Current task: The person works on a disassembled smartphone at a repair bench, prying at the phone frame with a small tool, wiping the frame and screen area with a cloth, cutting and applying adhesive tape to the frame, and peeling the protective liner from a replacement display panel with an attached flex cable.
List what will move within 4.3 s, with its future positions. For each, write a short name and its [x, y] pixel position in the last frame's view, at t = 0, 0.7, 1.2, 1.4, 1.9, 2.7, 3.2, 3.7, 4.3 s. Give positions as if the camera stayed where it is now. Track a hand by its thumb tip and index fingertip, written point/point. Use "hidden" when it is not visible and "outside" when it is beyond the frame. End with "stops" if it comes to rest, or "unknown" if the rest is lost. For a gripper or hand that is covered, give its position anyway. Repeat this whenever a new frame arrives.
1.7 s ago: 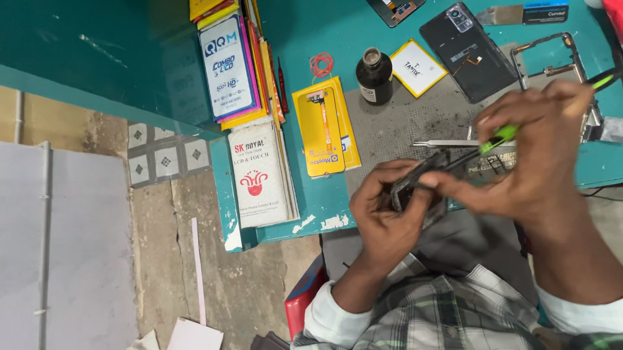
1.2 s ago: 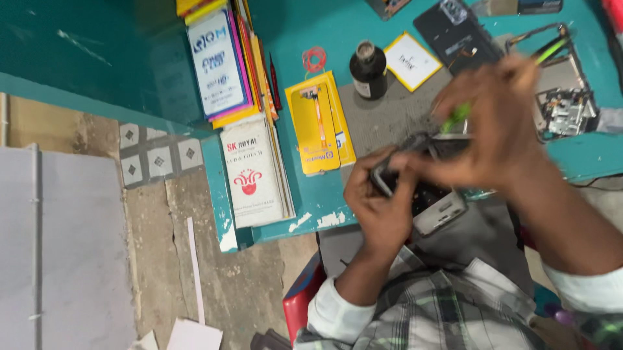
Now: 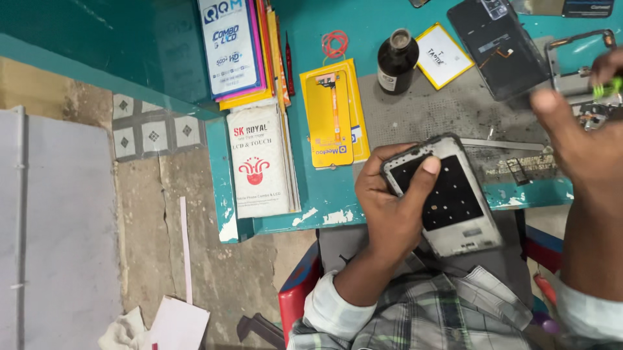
grey phone frame with black centre: [443, 196] [443, 197] [442, 203] [441, 204] [443, 199] [447, 193] [444, 186] [442, 192] [429, 211]
green and black toothbrush: [609, 89] [515, 188] [514, 194] [512, 194] [512, 191] [516, 146] [513, 133] [524, 101] [521, 138]
left hand: [432, 164]/[417, 151] [428, 162]/[423, 154] [423, 165]/[417, 154] [423, 164]/[418, 154] [439, 167]/[425, 149] [447, 163]/[432, 148] [441, 152]/[425, 133] [440, 158]/[428, 141] [432, 174]/[423, 161]
right hand: [537, 101]/[578, 84] [473, 183]/[489, 194] [467, 195]/[484, 198] [469, 193]/[482, 202] [473, 181]/[484, 202] [468, 158]/[518, 139] [462, 143]/[506, 129] [479, 136]/[526, 116] [437, 154]/[485, 130]

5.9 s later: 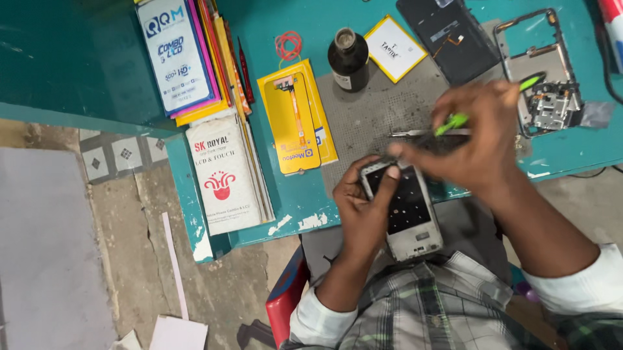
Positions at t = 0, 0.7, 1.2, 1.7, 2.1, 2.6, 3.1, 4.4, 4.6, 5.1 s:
grey phone frame with black centre: [403, 208] [398, 192] [441, 199] [434, 195] [418, 198] [420, 199] [413, 203] [402, 195] [403, 195] [392, 192]
green and black toothbrush: [465, 118] [433, 91] stops
pale yellow-green cloth: hidden hidden hidden hidden [451, 43] [445, 132] [419, 138] [419, 155] [423, 163] [413, 175]
left hand: [393, 172]/[384, 159] [390, 161]/[381, 151] [444, 174]/[435, 168] [436, 169]/[428, 156] [412, 165]/[404, 149] [415, 161]/[408, 145] [418, 171]/[412, 153] [402, 167]/[389, 143] [407, 182]/[391, 153] [398, 188]/[380, 162]

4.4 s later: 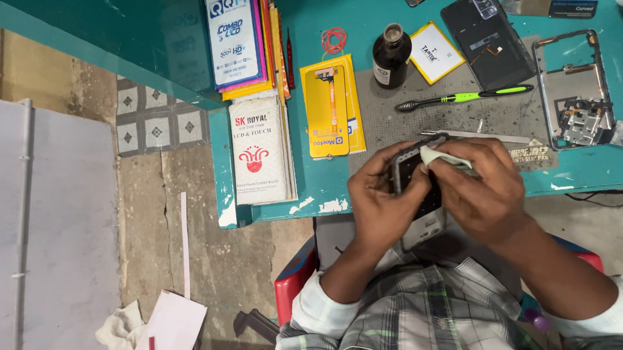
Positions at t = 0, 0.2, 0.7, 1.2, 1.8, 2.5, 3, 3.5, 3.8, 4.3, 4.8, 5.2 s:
grey phone frame with black centre: [421, 194] [422, 193] [412, 189] [402, 186] [403, 188] [415, 215] [415, 182] [420, 180] [421, 203] [423, 209] [406, 220] [419, 224]
pale yellow-green cloth: [443, 158] [446, 165] [435, 175] [425, 175] [423, 177] [442, 201] [437, 186] [440, 180] [468, 164] [432, 172] [516, 139] [525, 144]
left hand: [425, 168]/[415, 144] [428, 181]/[416, 152] [419, 186]/[405, 159] [411, 185]/[397, 157] [405, 189]/[396, 160] [415, 199]/[407, 172] [416, 194]/[406, 168] [412, 191]/[411, 162] [419, 183]/[410, 157] [423, 190]/[418, 160] [401, 193]/[394, 165] [415, 198]/[410, 174]
right hand: [437, 174]/[435, 161] [429, 175]/[431, 163] [416, 180]/[421, 175] [406, 187]/[408, 173] [407, 191]/[407, 175] [433, 209]/[428, 196] [425, 200]/[425, 190] [428, 194]/[427, 181] [455, 171]/[446, 164] [423, 192]/[424, 181] [514, 151]/[517, 139] [545, 147]/[555, 120]

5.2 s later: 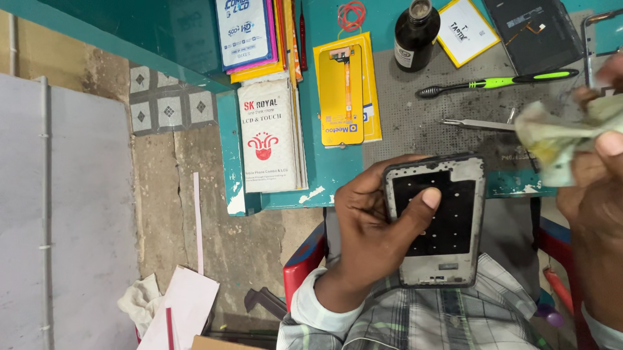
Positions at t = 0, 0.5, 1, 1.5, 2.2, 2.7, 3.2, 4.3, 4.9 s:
grey phone frame with black centre: [435, 221] [443, 230] [438, 234] [425, 231] [430, 212] [435, 208] [442, 192] [434, 195] [433, 191]
pale yellow-green cloth: [560, 136] [542, 115] [513, 175] [491, 198] [541, 201] [510, 187] [470, 192] [459, 196] [454, 191]
left hand: [433, 194]/[429, 167] [440, 204]/[441, 176] [444, 209]/[453, 185] [428, 208]/[440, 185] [432, 184]/[430, 156] [439, 183]/[433, 153] [452, 196]/[443, 164] [441, 195]/[427, 165] [440, 193]/[432, 164]
right hand: [583, 140]/[598, 110] [553, 137]/[565, 126] [540, 161]/[549, 139] [485, 198]/[475, 184] [520, 199]/[538, 200] [486, 186]/[500, 179] [457, 201]/[466, 185] [443, 195]/[461, 183] [451, 203]/[451, 185]

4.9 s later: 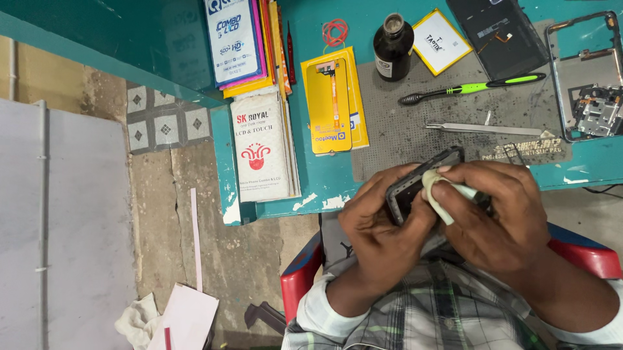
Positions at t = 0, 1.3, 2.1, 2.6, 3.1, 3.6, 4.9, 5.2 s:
grey phone frame with black centre: [421, 192] [412, 189] [430, 205] [437, 220] [428, 189] [420, 185] stops
pale yellow-green cloth: [441, 192] [430, 186] [476, 190] [501, 205] [448, 193] [439, 189] stops
right hand: [439, 204]/[437, 185] [418, 190]/[428, 174] [451, 182]/[472, 172] [474, 193]/[494, 190] [452, 206]/[445, 190] [445, 203]/[437, 184] [441, 203]/[443, 184] [437, 202]/[439, 182]

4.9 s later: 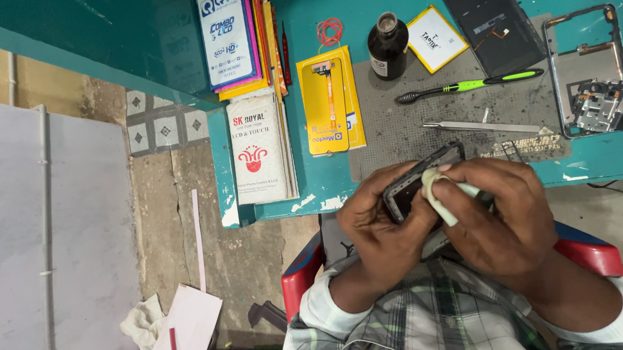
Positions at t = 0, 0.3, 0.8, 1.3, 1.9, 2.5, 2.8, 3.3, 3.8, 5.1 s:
grey phone frame with black centre: [421, 191] [420, 188] [420, 189] [418, 188] [405, 187] [444, 232] [453, 249] [469, 248] [457, 241] [438, 193]
pale yellow-green cloth: [439, 191] [437, 187] [437, 190] [434, 187] [419, 184] [522, 211] [533, 233] [555, 242] [539, 229] [471, 153]
left hand: [426, 191]/[413, 165] [429, 192]/[413, 163] [428, 193]/[411, 164] [429, 191]/[412, 161] [417, 189]/[401, 162] [433, 200]/[432, 180] [456, 215]/[453, 194] [463, 224]/[462, 205] [455, 209]/[455, 191] [441, 174]/[433, 148]
right hand: [439, 202]/[441, 183] [435, 200]/[437, 181] [430, 201]/[436, 184] [429, 196]/[433, 180] [424, 194]/[421, 176] [501, 205]/[503, 195] [510, 228]/[510, 220] [520, 227]/[521, 219] [512, 228]/[512, 219] [468, 192]/[445, 155]

